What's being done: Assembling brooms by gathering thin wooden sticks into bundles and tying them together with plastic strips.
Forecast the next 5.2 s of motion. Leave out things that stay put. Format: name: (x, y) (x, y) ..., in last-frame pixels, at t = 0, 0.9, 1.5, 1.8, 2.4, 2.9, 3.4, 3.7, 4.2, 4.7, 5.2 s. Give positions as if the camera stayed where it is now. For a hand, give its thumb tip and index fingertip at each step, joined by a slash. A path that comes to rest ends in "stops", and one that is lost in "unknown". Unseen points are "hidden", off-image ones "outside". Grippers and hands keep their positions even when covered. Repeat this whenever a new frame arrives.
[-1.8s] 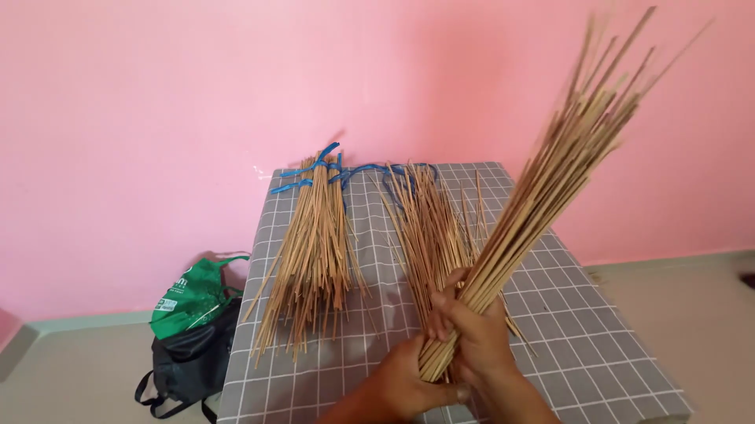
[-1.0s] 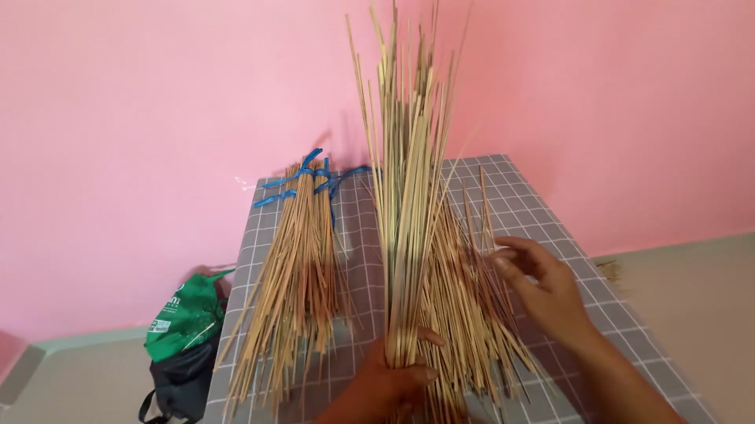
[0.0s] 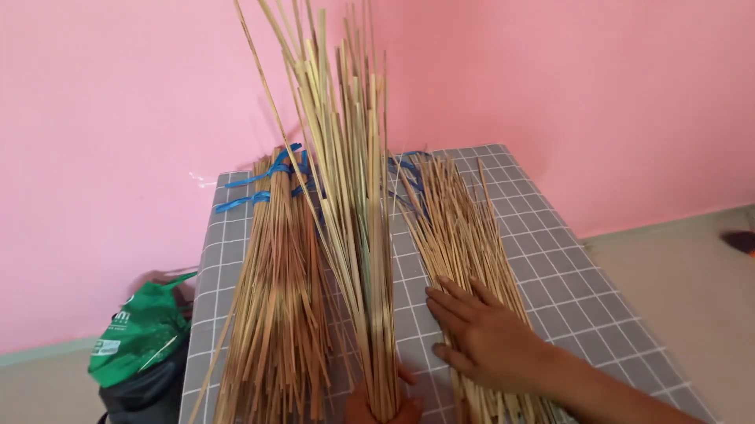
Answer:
bundle of thin wooden sticks: (360, 224) (410, 208) (629, 182) (643, 229) (739, 329) (584, 237) (495, 214) (514, 210) (537, 214) (554, 213) (620, 241)
pile of loose wooden sticks: (474, 277) (582, 362) stops
left hand: (423, 400)/(415, 389) (443, 413)/(442, 403) (526, 384)/(482, 323) (519, 406)/(475, 310) outside/(454, 358) (492, 422)/(489, 378) (478, 391)/(463, 336) (475, 385)/(463, 329) (470, 377)/(457, 318) (474, 392)/(464, 331) (495, 405)/(481, 338)
right hand: (434, 353)/(425, 303) outside/(457, 307) (475, 335)/(489, 325) (487, 346)/(502, 330) (579, 338)/(609, 318) (451, 386)/(465, 370) (414, 357)/(426, 343) (420, 355)/(436, 360) (426, 351)/(438, 353) (434, 362)/(451, 368) (441, 359)/(459, 361)

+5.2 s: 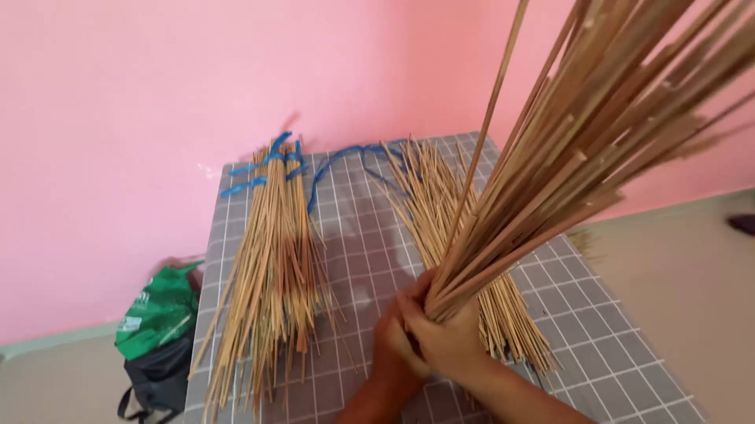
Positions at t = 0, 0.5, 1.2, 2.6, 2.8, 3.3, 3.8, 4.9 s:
bundle of thin wooden sticks: (537, 188) (500, 177) (387, 194) (393, 214) (394, 207) (418, 203) (385, 205) (373, 208)
left hand: (440, 326)/(430, 274) (433, 316)/(426, 276) (431, 319)/(427, 312) (427, 309)/(428, 312) (428, 309)/(430, 310) (441, 324)/(438, 323) (429, 315)/(425, 312) (427, 311)/(410, 319)
right hand: (400, 295)/(413, 293) (392, 297)/(405, 288) (496, 232)/(499, 236) (448, 253)/(447, 244) (451, 250)/(451, 241) (451, 249)/(454, 240) (488, 233)/(487, 226) (485, 280)/(461, 277)

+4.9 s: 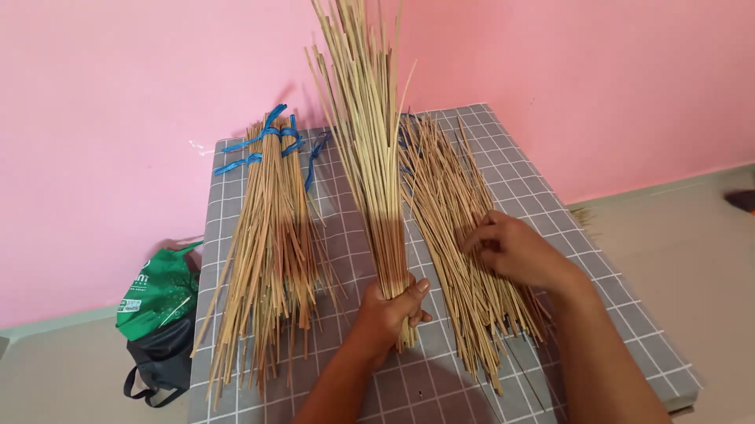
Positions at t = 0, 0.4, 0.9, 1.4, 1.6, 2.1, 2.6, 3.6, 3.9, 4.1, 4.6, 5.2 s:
bundle of thin wooden sticks: (373, 183) (372, 181) (372, 180) (376, 183) (382, 180) (393, 188) (415, 178) (533, 161) (537, 176) (535, 170) (527, 171) (477, 170)
single thin wooden stick: hidden hidden (468, 252) (433, 251) (434, 245) (428, 254) (431, 250) hidden hidden hidden hidden hidden
left hand: (428, 285)/(412, 294) (427, 284)/(413, 294) (427, 282)/(409, 282) (428, 281)/(386, 282) (429, 285)/(406, 286) (436, 294)/(423, 288) (446, 305)/(434, 308) (443, 321)/(409, 276) (436, 327)/(431, 313) (443, 324)/(431, 293) (440, 320)/(439, 296) (431, 318)/(429, 306)
right hand: (486, 255)/(462, 252) (485, 254)/(468, 259) (473, 244)/(460, 241) (437, 253)/(441, 234) (436, 250)/(434, 208) (432, 252)/(430, 234) (438, 248)/(436, 226) (385, 287)/(395, 275) (399, 289)/(414, 275) (402, 278)/(417, 270) (396, 282)/(409, 270) (390, 279)/(402, 257)

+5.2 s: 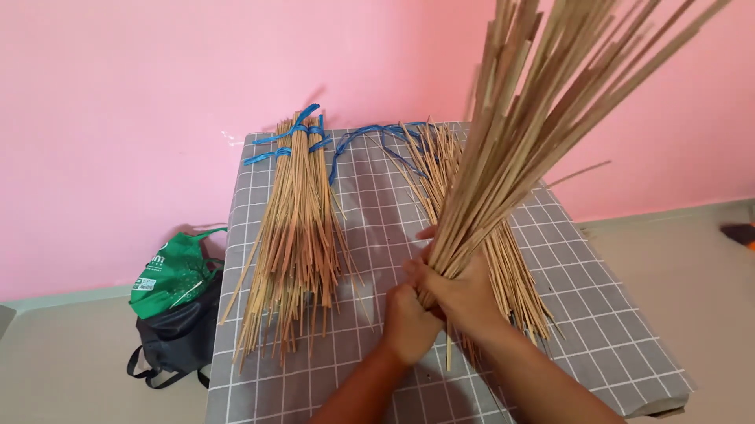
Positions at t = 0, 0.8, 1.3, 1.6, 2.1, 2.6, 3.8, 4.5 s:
bundle of thin wooden sticks: (495, 171) (481, 174) (511, 159) (548, 164) (522, 169) (523, 166) (512, 172) (522, 165)
long blue plastic strip: (374, 127) (374, 127) (374, 127) (374, 127) (380, 129) (386, 118) (400, 224) (434, 262)
left hand: (442, 306)/(441, 295) (457, 308)/(457, 271) (490, 322)/(488, 279) (414, 226)/(416, 203) (352, 162)/(345, 151) (351, 109)/(352, 108) (399, 281)/(409, 248) (353, 354)/(357, 334)
right hand: (411, 262)/(423, 243) (406, 301)/(404, 257) (440, 274)/(439, 256) (471, 242)/(469, 217) (463, 249)/(455, 229) (459, 254)/(454, 231) (439, 284)/(429, 230) (459, 253)/(465, 244)

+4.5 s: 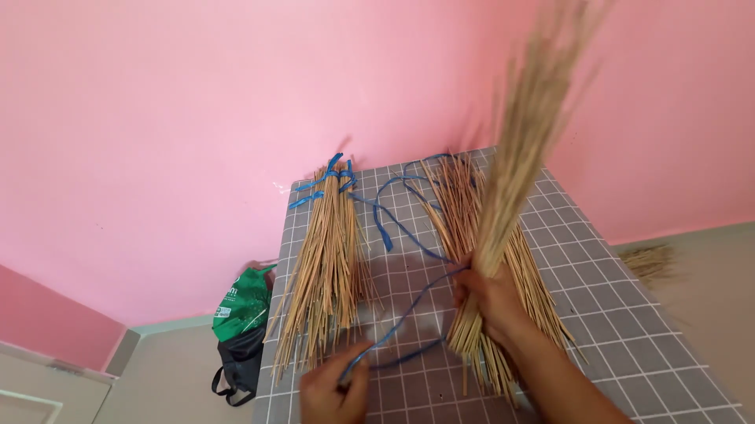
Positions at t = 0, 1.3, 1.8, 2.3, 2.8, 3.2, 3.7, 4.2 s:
bundle of thin wooden sticks: (510, 188) (536, 178) (563, 178) (515, 225) (458, 228) (441, 224) (437, 232) (333, 234)
long blue plastic strip: (431, 283) (459, 297) (473, 323) (525, 263) stops
left hand: (360, 365)/(364, 348) (390, 336)/(399, 319) (412, 381)/(425, 351) (377, 362)/(386, 332) (447, 373)/(431, 305) (446, 347)/(451, 337) (438, 347)/(450, 328) (414, 357)/(410, 353)
right hand: (458, 274)/(464, 265) (474, 274)/(470, 220) (489, 271)/(508, 183) (399, 346)/(405, 327) (401, 417)/(409, 398) outside/(400, 402) (400, 374)/(409, 344) (379, 397)/(379, 371)

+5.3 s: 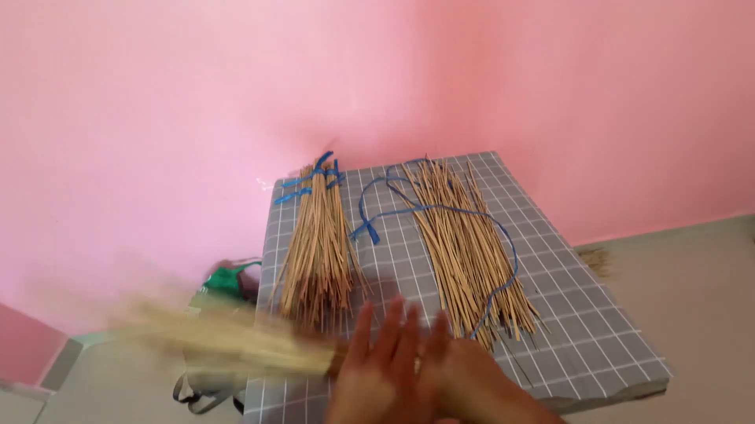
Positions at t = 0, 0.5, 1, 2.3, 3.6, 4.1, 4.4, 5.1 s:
bundle of thin wooden sticks: (265, 345) (235, 402) (287, 365) (347, 374) (308, 344) (323, 359) (294, 342) (299, 333)
long blue plastic strip: (510, 241) (510, 241) (513, 257) (503, 254) (448, 309) (443, 296) (406, 310) (418, 308)
left hand: (453, 410)/(438, 325) (393, 362)/(410, 309) (349, 330)/(358, 323) (426, 352)/(433, 295) (415, 369)/(414, 350) (409, 357)/(410, 317) (380, 298)/(381, 262) (394, 289)/(397, 276)
right hand: (417, 363)/(407, 336) (414, 337)/(415, 314) (377, 373)/(365, 365) (425, 314)/(416, 314) (446, 305)/(446, 312) (431, 330)/(421, 316) (420, 351)/(424, 356) (453, 355)/(441, 351)

